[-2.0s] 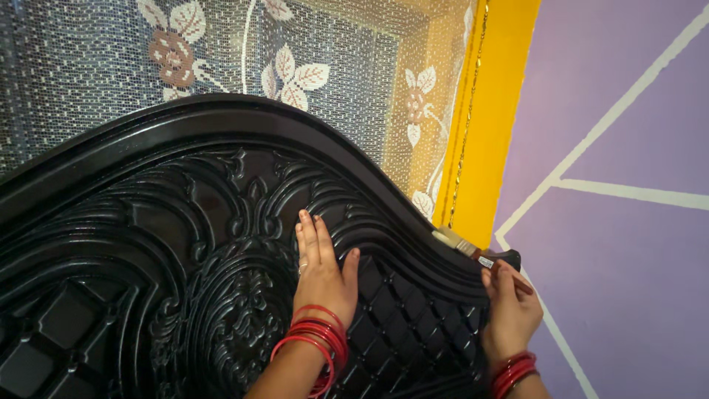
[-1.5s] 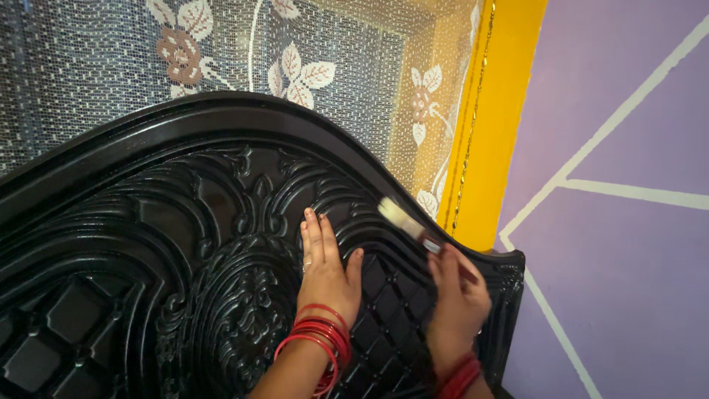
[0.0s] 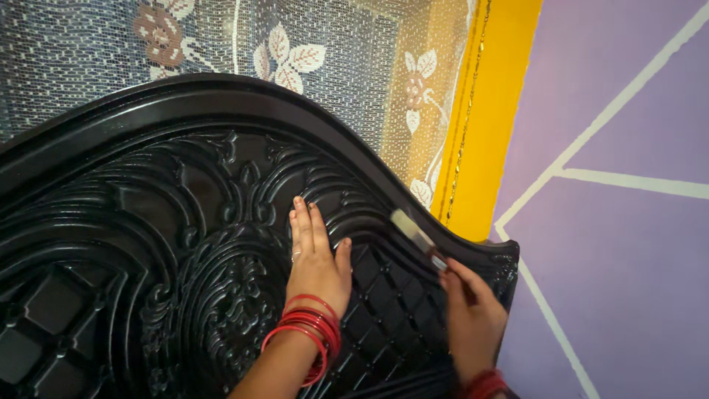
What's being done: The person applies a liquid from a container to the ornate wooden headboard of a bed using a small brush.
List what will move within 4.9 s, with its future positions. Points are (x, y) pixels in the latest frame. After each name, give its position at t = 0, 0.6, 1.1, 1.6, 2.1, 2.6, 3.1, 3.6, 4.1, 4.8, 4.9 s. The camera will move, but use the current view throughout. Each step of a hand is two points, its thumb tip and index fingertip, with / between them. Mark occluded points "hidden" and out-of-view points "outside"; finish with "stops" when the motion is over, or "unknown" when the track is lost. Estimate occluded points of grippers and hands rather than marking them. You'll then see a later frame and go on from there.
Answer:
small paintbrush with dark red handle: (432, 254) (537, 293) (536, 279) (501, 276) (445, 260) (395, 226) (422, 249) (289, 162) outside outside outside
left hand: (345, 238)/(308, 206) (345, 236)/(312, 200) (345, 236)/(311, 202) (344, 241)/(309, 206) (337, 243)/(302, 208) (336, 246)/(302, 212) (336, 254)/(302, 217) (259, 258)/(235, 229) (79, 318)/(83, 272) outside outside
right hand: (451, 276)/(453, 262) (554, 306)/(555, 301) (545, 287)/(548, 281) (509, 287)/(512, 279) (456, 275)/(461, 263) (404, 246)/(408, 233) (432, 260)/(437, 250) (291, 179)/(300, 163) outside outside outside

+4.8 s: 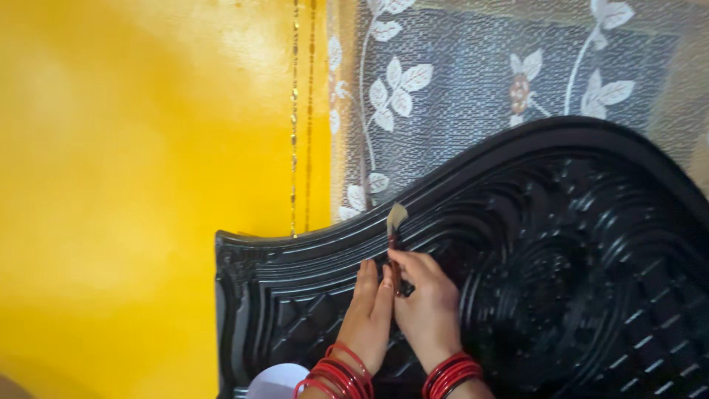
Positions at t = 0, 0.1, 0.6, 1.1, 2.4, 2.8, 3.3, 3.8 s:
small paintbrush with dark red handle: (394, 246) (377, 253) (287, 286) (316, 266) (422, 276) (327, 355) outside (316, 382)
left hand: (384, 282)/(371, 263) (369, 287)/(355, 268) (301, 311)/(285, 288) (339, 301)/(319, 272) (349, 333)/(328, 304) (305, 330)/(286, 306) (282, 364)/(267, 349) (291, 377)/(271, 363)
right hand: (386, 270)/(390, 249) (369, 281)/(374, 258) (300, 317)/(292, 295) (336, 301)/(332, 278) (429, 313)/(428, 290) (344, 364)/(334, 344) outside (320, 376)/(320, 358)

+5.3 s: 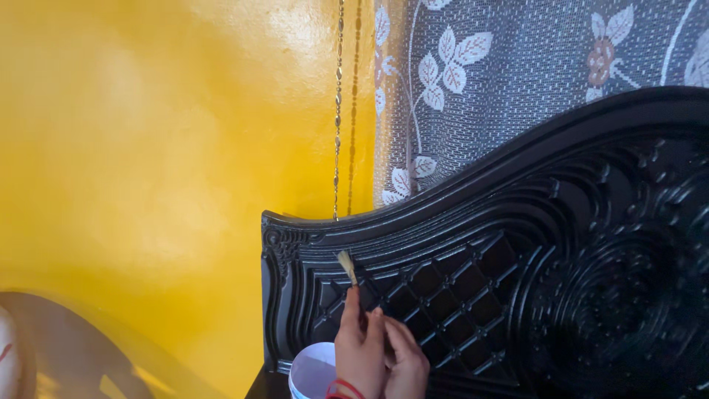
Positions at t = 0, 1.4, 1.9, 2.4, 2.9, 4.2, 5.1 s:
small paintbrush with dark red handle: (354, 284) (425, 285) (478, 274) (557, 255) (510, 255) (700, 228) outside
left hand: (378, 311)/(356, 286) (439, 302)/(421, 275) (489, 294)/(474, 264) (566, 285)/(556, 254) (522, 267)/(502, 247) outside/(699, 225) outside/(708, 212)
right hand: (376, 333)/(377, 315) (647, 318)/(660, 308) outside outside outside outside outside

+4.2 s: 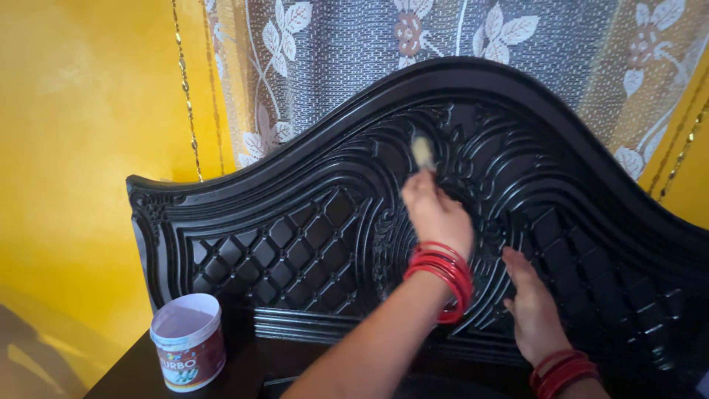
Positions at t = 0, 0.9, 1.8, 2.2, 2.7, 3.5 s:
small paintbrush with dark red handle: (428, 170) (438, 162) (443, 158) (472, 155) (362, 180) (354, 203)
left hand: (436, 196)/(427, 168) (444, 185)/(440, 158) (460, 146)/(460, 158) (417, 154)/(369, 149) (354, 169)/(309, 163) (295, 181)/(253, 180)
right hand: (519, 255)/(507, 250) (458, 222)/(448, 197) (460, 191)/(454, 171) (477, 171)/(480, 149) (371, 199)/(368, 176) (366, 217)/(363, 203)

